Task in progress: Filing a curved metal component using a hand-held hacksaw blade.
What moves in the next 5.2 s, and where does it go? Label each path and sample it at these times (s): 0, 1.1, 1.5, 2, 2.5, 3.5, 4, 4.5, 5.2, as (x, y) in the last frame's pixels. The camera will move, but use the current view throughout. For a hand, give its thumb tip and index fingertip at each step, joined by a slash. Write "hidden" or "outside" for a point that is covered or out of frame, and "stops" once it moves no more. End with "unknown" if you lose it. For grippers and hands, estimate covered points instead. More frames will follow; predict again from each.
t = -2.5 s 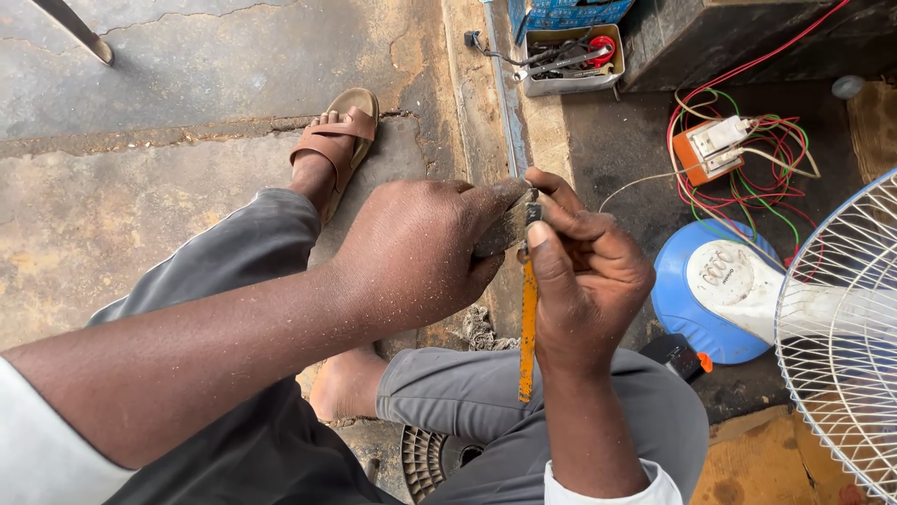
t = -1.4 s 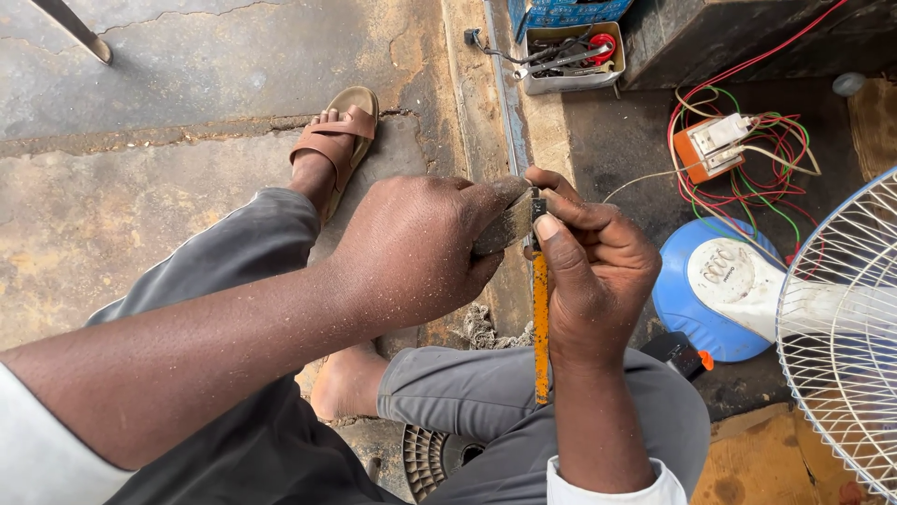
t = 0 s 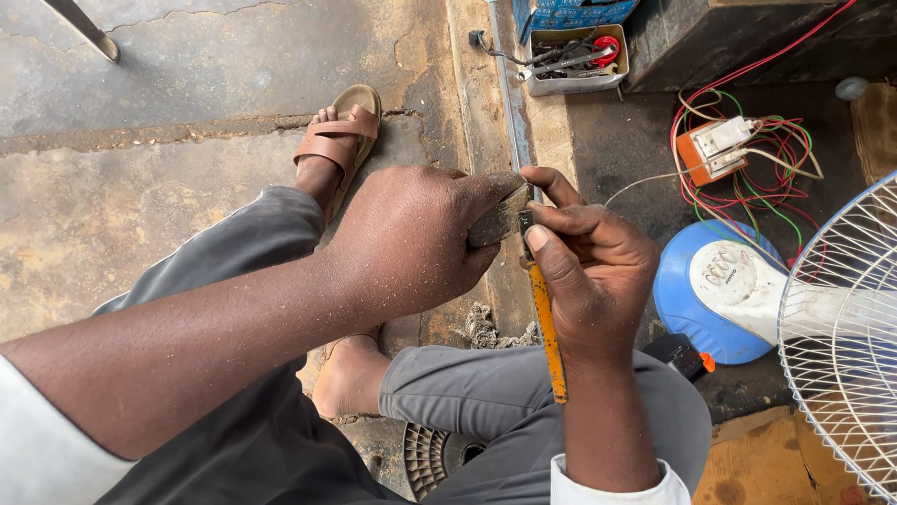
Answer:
orange hacksaw blade with metal end: (545, 320) (544, 321) (543, 319) (541, 322) (538, 322) (537, 323) (558, 256) (509, 146) (509, 134)
left hand: (488, 253)/(496, 202) (488, 247)/(500, 192) (486, 249)/(505, 185) (489, 247)/(497, 194) (487, 255)/(504, 188) (489, 244)/(491, 202) (489, 256)/(507, 204) (491, 246)/(501, 194) (487, 251)/(502, 192)
right hand: (541, 228)/(543, 213) (537, 227)/(543, 213) (536, 227)/(543, 212) (532, 229)/(541, 220) (533, 226)/(547, 219) (536, 219)/(546, 211) (566, 206)/(576, 170) (549, 231)/(560, 199) (530, 235)/(531, 175)

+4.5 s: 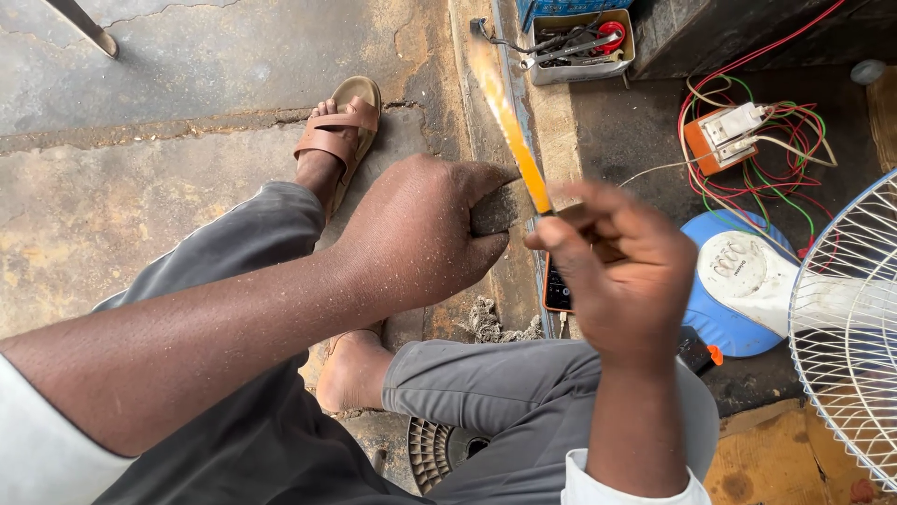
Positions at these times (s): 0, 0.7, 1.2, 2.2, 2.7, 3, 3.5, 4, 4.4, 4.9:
orange hacksaw blade with metal end: (513, 137) (513, 124) (518, 119) (526, 114) (526, 112) (533, 109) (535, 110) (527, 109) stops
flat dark grey abrasive piece: (495, 212) (494, 217) (481, 195) (486, 208) (488, 195) (491, 199) (499, 214) (487, 194) (495, 214) (487, 196)
left hand: (496, 240)/(506, 187) (492, 246)/(506, 185) (491, 225)/(507, 149) (490, 231)/(511, 151) (491, 228)/(511, 150) (495, 228)/(521, 152) (492, 235)/(518, 160) (489, 222)/(509, 141) (493, 233)/(520, 157) (493, 226)/(513, 147)
right hand: (555, 225)/(566, 192) (535, 229)/(536, 167) (538, 234)/(541, 165) (547, 232)/(543, 163) stops

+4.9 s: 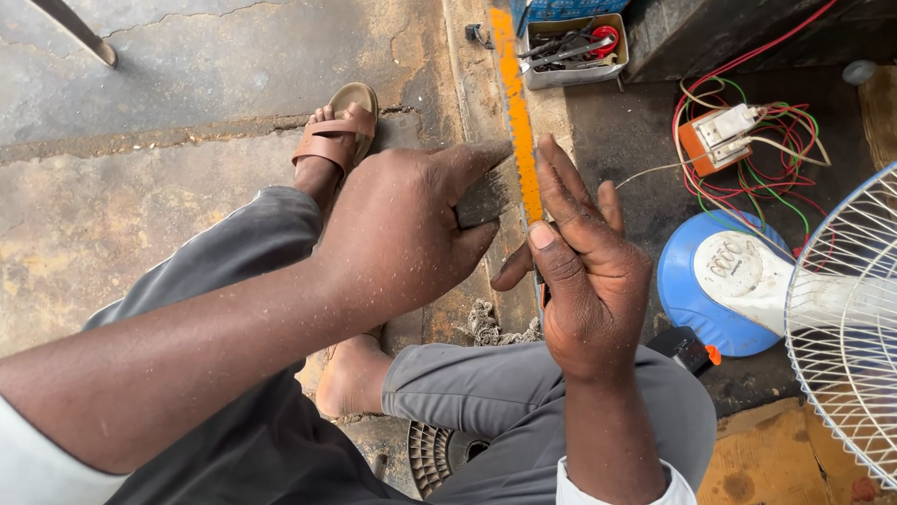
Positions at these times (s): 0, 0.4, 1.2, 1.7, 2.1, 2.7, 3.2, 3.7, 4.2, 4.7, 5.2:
orange hacksaw blade with metal end: (519, 115) (525, 112) (532, 112) (523, 118) (518, 114) (506, 115) (505, 116) (503, 117) stops
flat dark grey abrasive piece: (481, 201) (482, 209) (480, 195) (481, 200) (483, 211) (472, 193) (464, 207) (459, 187) (475, 203) (467, 188) (465, 187)
left hand: (487, 230)/(505, 152) (486, 236)/(509, 149) (486, 228)/(507, 136) (487, 230)/(508, 139) (487, 237)/(505, 152) (483, 223)/(501, 140) (471, 233)/(497, 150) (471, 211)/(491, 129) (480, 224)/(497, 150) (478, 214)/(490, 138) (472, 212)/(488, 140)
right hand: (541, 235)/(537, 170) (549, 234)/(547, 168) (554, 233)/(549, 161) (553, 240)/(549, 170) (545, 243)/(542, 173) (537, 236)/(531, 174) (531, 230)/(524, 169) (532, 227)/(528, 168) (524, 227)/(524, 164) stops

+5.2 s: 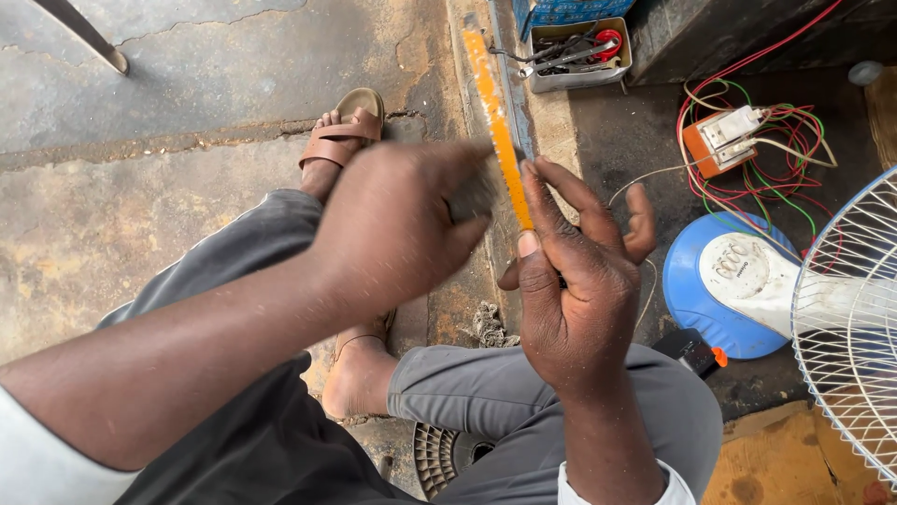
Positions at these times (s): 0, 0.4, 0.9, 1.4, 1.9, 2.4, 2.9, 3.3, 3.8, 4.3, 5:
orange hacksaw blade with metal end: (500, 130) (500, 127) (496, 126) (486, 137) (492, 137) (479, 134) (480, 133) (494, 124) (489, 127) (514, 122) (514, 120)
flat dark grey abrasive piece: (469, 196) (484, 220) (481, 212) (431, 136) (452, 165) (449, 179) (456, 178) (459, 188) (450, 171) (472, 203) (477, 206)
left hand: (476, 221)/(492, 150) (482, 250)/(504, 178) (483, 242)/(507, 154) (448, 157)/(447, 78) (466, 187)/(479, 111) (467, 202)/(484, 126) (465, 207)/(469, 138) (466, 213)/(478, 140) (466, 198)/(477, 114) (476, 225)/(495, 140) (482, 234)/(501, 152)

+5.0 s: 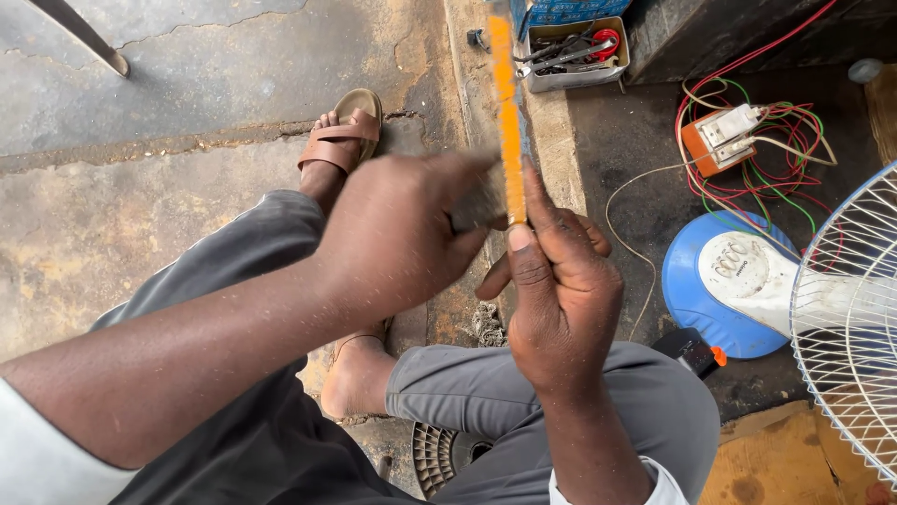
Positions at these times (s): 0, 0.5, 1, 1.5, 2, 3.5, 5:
flat dark grey abrasive piece: (474, 206) (477, 213) (467, 204) (486, 224) (478, 217) (475, 208) (486, 223)
left hand: (478, 235)/(497, 153) (485, 242)/(497, 163) (479, 232)/(492, 155) (501, 258)/(499, 205) (482, 245)/(482, 192) (485, 239)/(493, 171) (479, 247)/(501, 174)

